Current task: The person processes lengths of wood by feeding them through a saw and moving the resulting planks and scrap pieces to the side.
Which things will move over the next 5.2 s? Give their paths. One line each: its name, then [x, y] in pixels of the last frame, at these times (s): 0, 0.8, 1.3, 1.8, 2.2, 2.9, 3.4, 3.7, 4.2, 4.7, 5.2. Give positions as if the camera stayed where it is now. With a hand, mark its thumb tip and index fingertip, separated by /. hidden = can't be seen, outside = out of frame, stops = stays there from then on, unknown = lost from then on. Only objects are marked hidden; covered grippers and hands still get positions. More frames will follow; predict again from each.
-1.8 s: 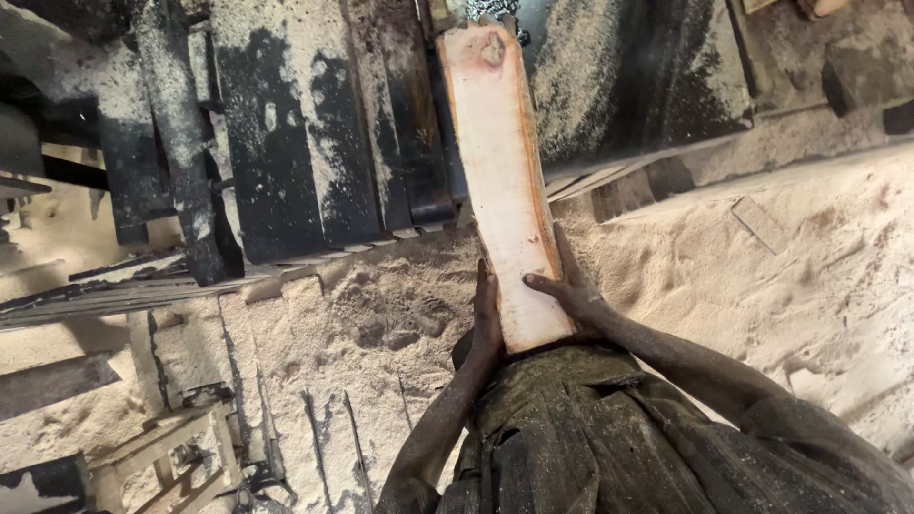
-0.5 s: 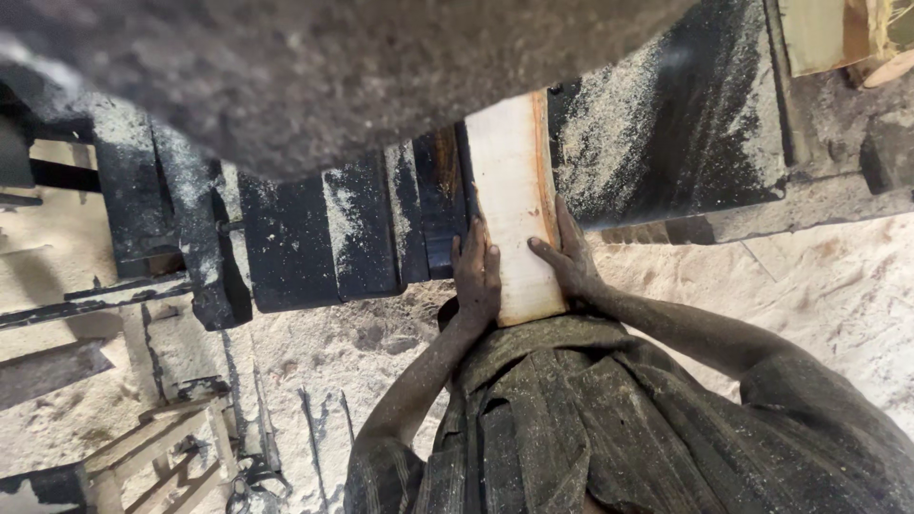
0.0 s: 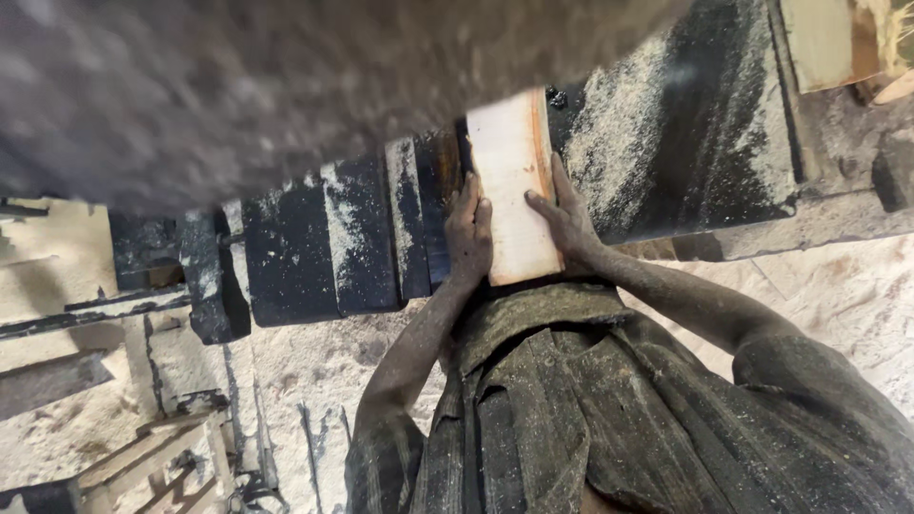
pinkish-white wood block with a knot and orange edge: [510, 164] [500, 100] [500, 95] [519, 61] [686, 182] stops
yellow wood block with a dark crack: [834, 43] [834, 43] [834, 43] hidden hidden [566, 341] [394, 440] [368, 418] [356, 373] [329, 362] [320, 351]
left hand: [485, 199]/[471, 173] [490, 227]/[468, 195] [482, 201]/[463, 173] [474, 195]/[464, 178] [512, 233]/[484, 198] [526, 376]/[528, 341] [445, 495]/[448, 441] [430, 460]/[409, 404] [431, 429]/[401, 376] [413, 363]/[397, 321] [399, 290]/[390, 259]
right hand: [528, 194]/[556, 153] [522, 176]/[554, 138] [519, 150]/[550, 114] [517, 106]/[516, 102] [817, 88]/[856, 60] [552, 411]/[598, 350] [444, 437]/[480, 385] [428, 395]/[470, 345] [451, 350]/[474, 311] [443, 319]/[469, 277] [452, 241]/[462, 211]

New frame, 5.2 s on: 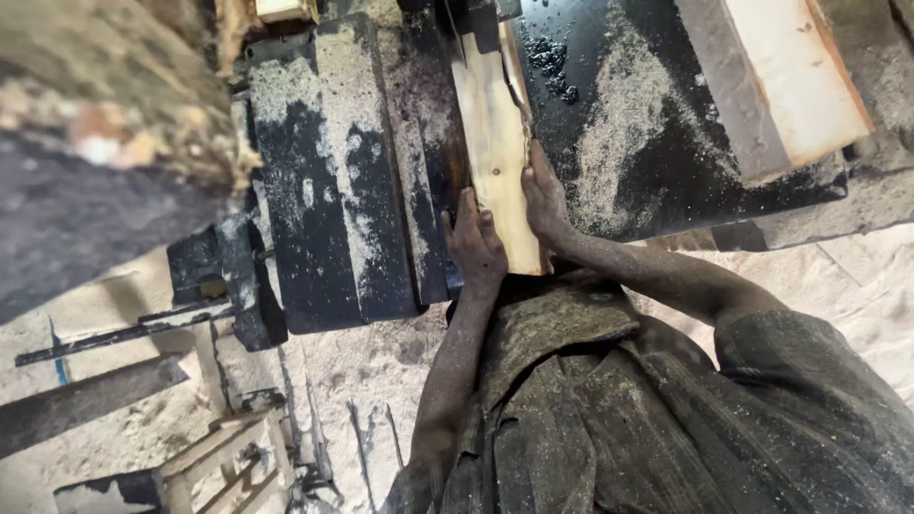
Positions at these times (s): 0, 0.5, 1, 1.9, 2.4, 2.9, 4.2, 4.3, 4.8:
pinkish-white wood block with a knot and orange edge: [777, 74] [777, 74] [669, 135] [498, 307] [495, 215] [481, 169] [468, 137] [460, 131] [451, 82]
yellow wood block with a dark crack: [496, 136] [482, 80] [653, 115] stops
left hand: [483, 212]/[468, 189] [431, 125]/[420, 112] [539, 206]/[505, 170] [507, 420]/[507, 379] [514, 333]/[465, 290] [509, 269]/[452, 228] [474, 275]/[444, 236] [467, 259]/[439, 224] [431, 158]/[427, 152]
right hand: [528, 166]/[534, 139] [529, 74]/[559, 29] [627, 128]/[689, 74] [504, 395]/[548, 328] [490, 282]/[542, 224] [476, 221]/[529, 162] [507, 211]/[518, 179] [504, 188]/[515, 157] [492, 102]/[501, 65]

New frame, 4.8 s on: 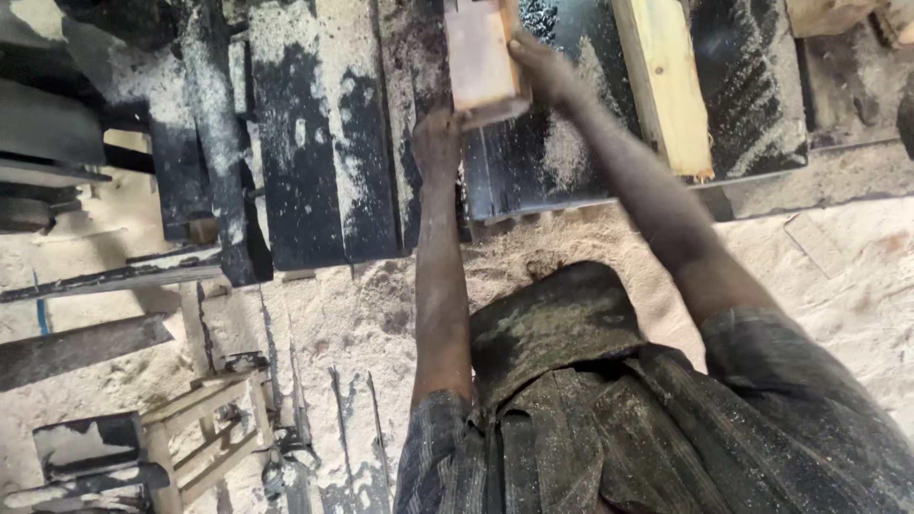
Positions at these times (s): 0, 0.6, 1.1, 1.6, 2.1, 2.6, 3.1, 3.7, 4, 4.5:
pinkish-white wood block with a knot and orange edge: [483, 50] [729, 70] [729, 70] [729, 70] [729, 70] [729, 70] [729, 70] [729, 70] [729, 70] [728, 60]
yellow wood block with a dark crack: [664, 83] [643, 22] [670, 25] [606, 190] [501, 213] [495, 181] [490, 140] [491, 107] [489, 116] [479, 60]
left hand: [461, 120]/[457, 114] [256, 185]/[261, 164] [271, 210]/[279, 195] [441, 235]/[436, 219] [524, 360]/[516, 332] [524, 320]/[510, 289] [541, 269]/[476, 205] [526, 246]/[474, 182] [499, 235]/[473, 193] [519, 147]/[471, 109]
right hand: [520, 68]/[530, 35] [625, 97]/[698, 30] [647, 122]/[703, 66] [572, 245]/[634, 192] [495, 325]/[537, 252] [488, 291]/[538, 218] [485, 200]/[528, 154] [496, 187]/[528, 147] [497, 208]/[529, 171] [643, 36]/outside

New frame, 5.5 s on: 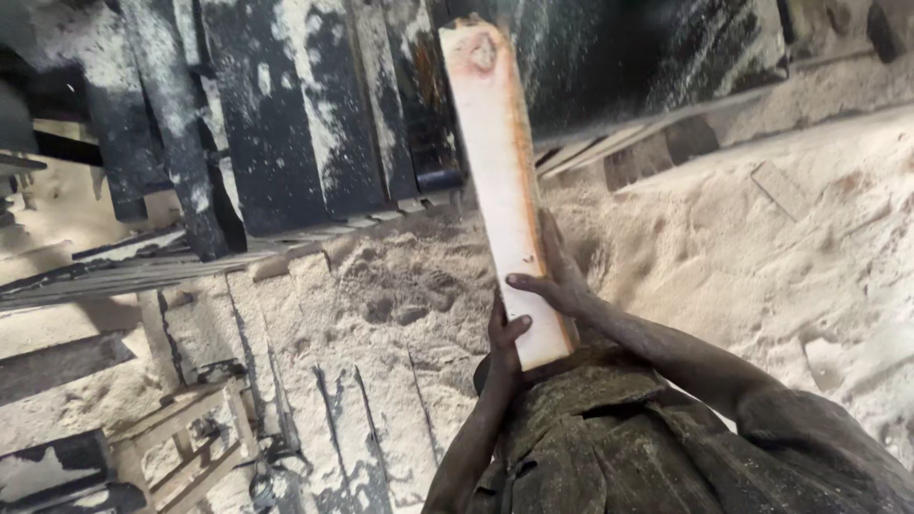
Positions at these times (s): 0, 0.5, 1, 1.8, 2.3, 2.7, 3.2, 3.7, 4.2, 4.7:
pinkish-white wood block with a knot and orange edge: [506, 193] [489, 138] [469, 82] [462, 5] outside outside stops
yellow wood block with a dark crack: [607, 2] [675, 9] [675, 9] [675, 9] [675, 9] [644, 39] [499, 193] [481, 136] [465, 50] [477, 23]
left hand: [526, 321]/[512, 275] [493, 273]/[473, 237] [430, 223]/[421, 200] [422, 114]/[414, 90] [380, 36]/[365, 16] [498, 136]/[477, 119] [546, 347]/[524, 297] [522, 302]/[504, 252] [496, 203]/[464, 161] [491, 210]/[488, 188]
right hand: [509, 278]/[549, 207] [487, 221]/[529, 151] [490, 158]/[515, 113] [512, 90]/[505, 71] [487, 6]/outside [618, 59]/[664, 7] [494, 305]/[532, 231] [475, 244]/[508, 167] [452, 131]/[490, 74] [495, 178]/[511, 141]

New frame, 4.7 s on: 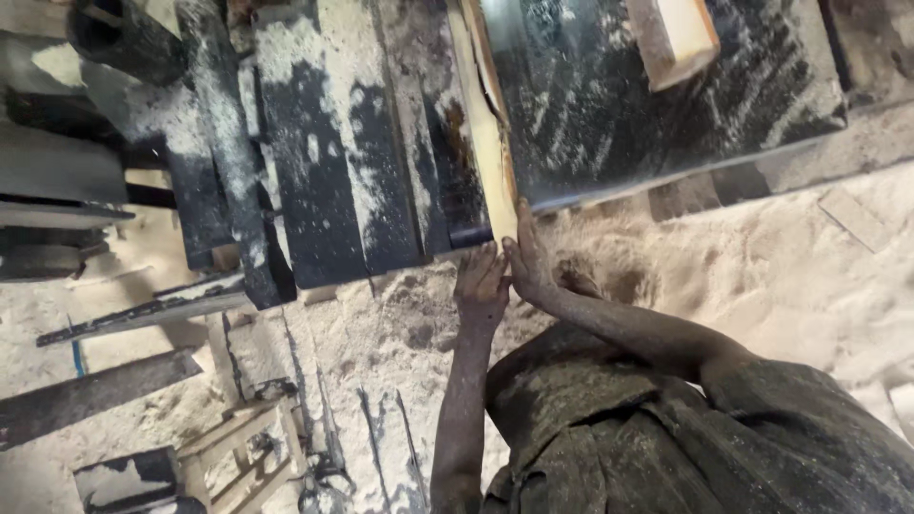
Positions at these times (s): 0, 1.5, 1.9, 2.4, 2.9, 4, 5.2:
pinkish-white wood block with a knot and orange edge: [671, 40] [538, 275] [503, 228] [472, 163] [491, 150] [516, 97] hidden
yellow wood block with a dark crack: [484, 114] hidden hidden hidden hidden outside hidden
bark-covered yellow-brown wood slab: [831, 3] [831, 3] [831, 3] [831, 3] [831, 3] [831, 3] [504, 248]
left hand: [506, 269]/[502, 251] [569, 385]/[558, 339] [535, 357]/[522, 306] [496, 276]/[490, 262] [469, 268]/[458, 246] [432, 149]/[427, 136] [537, 395]/[526, 357]
right hand: [509, 240]/[524, 205] [526, 344]/[569, 256] [499, 287]/[537, 205] [464, 216]/[506, 136] [491, 280]/[537, 215] [542, 136]/[555, 80] [494, 347]/[539, 273]

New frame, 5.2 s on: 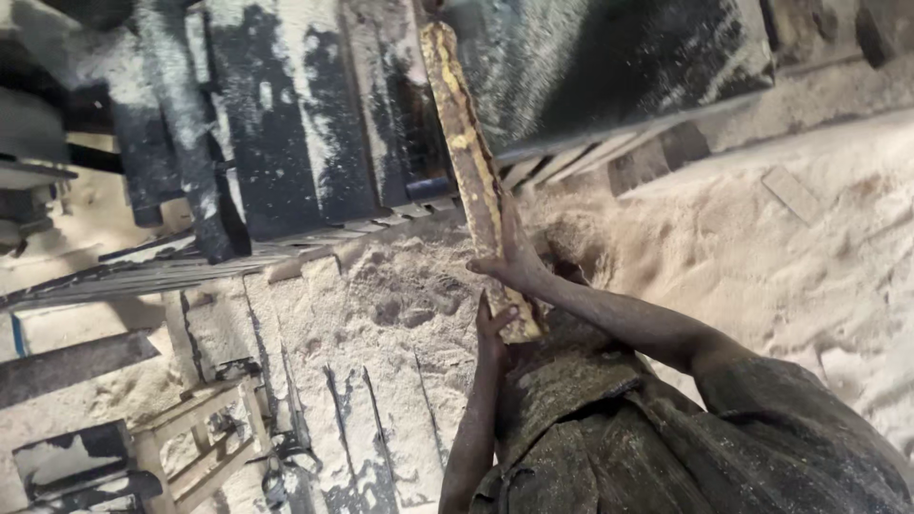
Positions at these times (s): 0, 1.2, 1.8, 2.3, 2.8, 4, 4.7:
pinkish-white wood block with a knot and orange edge: hidden outside outside outside [586, 90] [435, 113] [476, 104]
bark-covered yellow-brown wood slab: [478, 178] [458, 103] [456, 95] [437, 50] hidden hidden hidden
left hand: [514, 310]/[502, 282] [487, 241]/[467, 228] [474, 201]/[457, 185] [434, 113]/[423, 98] [559, 234]/[521, 203] [482, 254]/[439, 233] [500, 264]/[480, 245]
right hand: [471, 268]/[512, 193] [499, 198]/[499, 176] [495, 156]/[484, 143] [483, 51]/[488, 22] [561, 179]/[603, 123] [444, 180]/[470, 104] [492, 231]/[505, 212]

